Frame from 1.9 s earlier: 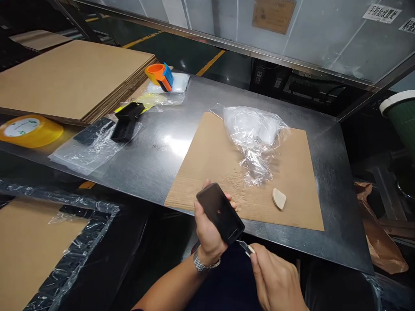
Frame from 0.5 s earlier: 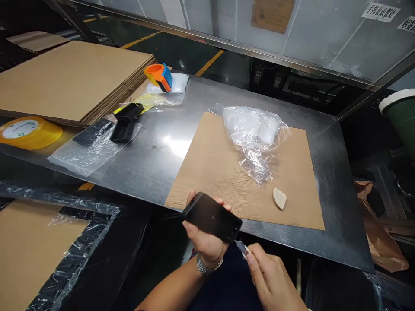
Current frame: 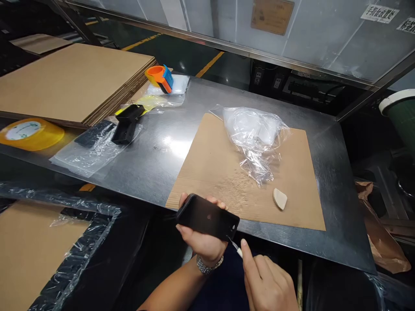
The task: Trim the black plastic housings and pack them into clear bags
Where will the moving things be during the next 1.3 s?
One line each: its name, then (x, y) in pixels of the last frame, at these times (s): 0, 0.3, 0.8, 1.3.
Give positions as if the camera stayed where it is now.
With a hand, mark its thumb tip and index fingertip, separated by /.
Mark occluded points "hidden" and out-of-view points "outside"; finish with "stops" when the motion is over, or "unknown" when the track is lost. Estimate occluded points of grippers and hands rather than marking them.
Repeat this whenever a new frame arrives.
black plastic housing: (207, 217) (207, 218) (214, 214) (222, 213)
white-handled trimming knife: (238, 250) (238, 249) (238, 249) (249, 240)
left hand: (177, 223)/(187, 195) (175, 228)/(184, 198) (189, 211)/(198, 188) (204, 195)/(214, 183)
right hand: (253, 264)/(244, 241) (251, 264)/(243, 242) (258, 263)/(246, 242) (260, 257)/(251, 233)

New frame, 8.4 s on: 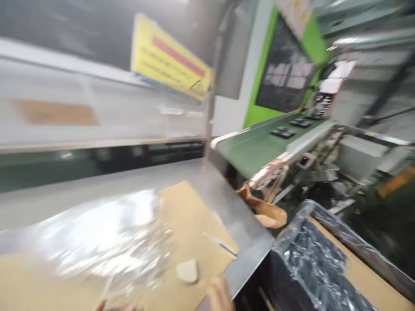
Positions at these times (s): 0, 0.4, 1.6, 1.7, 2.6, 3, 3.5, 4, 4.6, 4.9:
beige wedge-shaped polishing pad: (187, 271) (188, 286) hidden hidden hidden hidden hidden hidden hidden hidden

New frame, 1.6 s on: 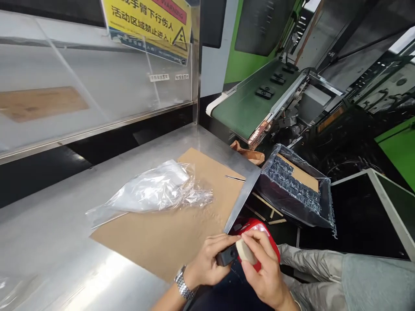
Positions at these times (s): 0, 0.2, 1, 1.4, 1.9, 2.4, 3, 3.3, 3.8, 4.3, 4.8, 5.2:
black plastic housing: (228, 255) (242, 255) (311, 251) (307, 246) (306, 250) (309, 249) (322, 259) (312, 255) (296, 251) (286, 244) stops
beige wedge-shaped polishing pad: (245, 251) (258, 252) (319, 251) (302, 253) (311, 260) (316, 252) (347, 253) (314, 263) (303, 244) (285, 251) (285, 241) (293, 242)
left hand: (230, 259)/(245, 242) (243, 261)/(259, 251) (308, 260)/(320, 262) (311, 259)/(311, 255) (307, 259)/(306, 253) (309, 259)/(313, 260) (319, 268)/(335, 272) (319, 268)/(315, 261) (292, 228)/(298, 235) (284, 217)/(294, 226) (279, 216)/(289, 222) (277, 217)/(290, 226)
right hand: (248, 262)/(244, 238) (263, 264)/(259, 239) (345, 256)/(334, 239) (329, 264)/(327, 242) (325, 261)/(319, 240) (340, 259)/(331, 239) (375, 253)/(356, 237) (336, 273)/(333, 248) (321, 251)/(316, 233) (307, 256)/(302, 236) (305, 259)/(298, 240) (308, 252)/(309, 233)

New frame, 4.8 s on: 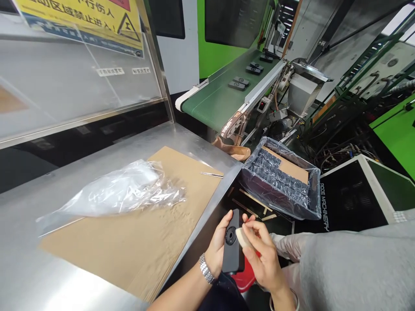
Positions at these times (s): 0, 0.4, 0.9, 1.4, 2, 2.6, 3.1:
black plastic housing: (233, 242) (232, 240) (225, 258) (225, 232) (234, 247) (202, 216) (187, 181)
beige wedge-shaped polishing pad: (244, 239) (252, 240) (236, 233) (239, 258) (241, 219) (222, 218) hidden
left hand: (233, 210)/(242, 217) (228, 211)/(243, 221) (229, 223)/(241, 236) (223, 207)/(232, 213) (239, 216)/(238, 216) (200, 203)/(207, 201) (178, 170)/(196, 174)
right hand: (247, 260)/(239, 237) (254, 250)/(253, 228) (245, 244)/(235, 228) (244, 269)/(236, 249) (244, 231)/(238, 214) (222, 221)/(220, 211) (200, 168)/(198, 170)

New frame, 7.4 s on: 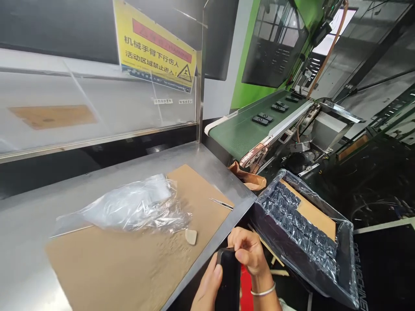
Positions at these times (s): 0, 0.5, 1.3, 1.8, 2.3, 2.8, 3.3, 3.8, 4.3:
black plastic housing: hidden hidden (259, 257) (183, 218) (176, 218) (231, 245) (249, 277) (231, 268) (229, 260)
white-handled trimming knife: (223, 204) (223, 204) (223, 204) (213, 197) (217, 202) (268, 309) outside outside (253, 310)
right hand: (237, 254)/(237, 253) (286, 244)/(283, 238) (287, 310)/(282, 285) (217, 200)/(219, 197) (217, 208)/(218, 207) (263, 306)/(252, 307) outside outside outside/(257, 301)

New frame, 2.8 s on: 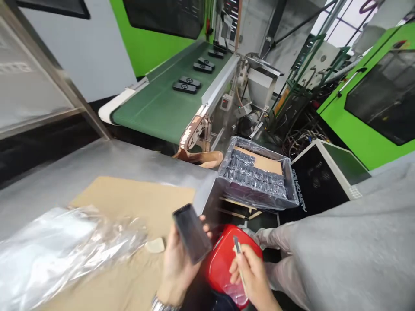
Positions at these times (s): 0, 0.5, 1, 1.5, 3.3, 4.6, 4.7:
black plastic housing: (192, 233) (215, 249) (196, 254) (191, 249) hidden (182, 260) (183, 259)
white-handled trimming knife: (239, 255) (250, 280) (233, 280) (224, 270) (267, 251) (218, 275) (218, 275)
left hand: (180, 226)/(196, 217) (203, 232)/(224, 230) (179, 242)/(200, 233) (174, 238)/(194, 230) unknown
right hand: (237, 254)/(230, 259) (258, 285)/(247, 268) (248, 287)/(236, 265) (239, 277)/(229, 257) (268, 256)/(257, 246) (235, 275)/(225, 262) (236, 276)/(225, 262)

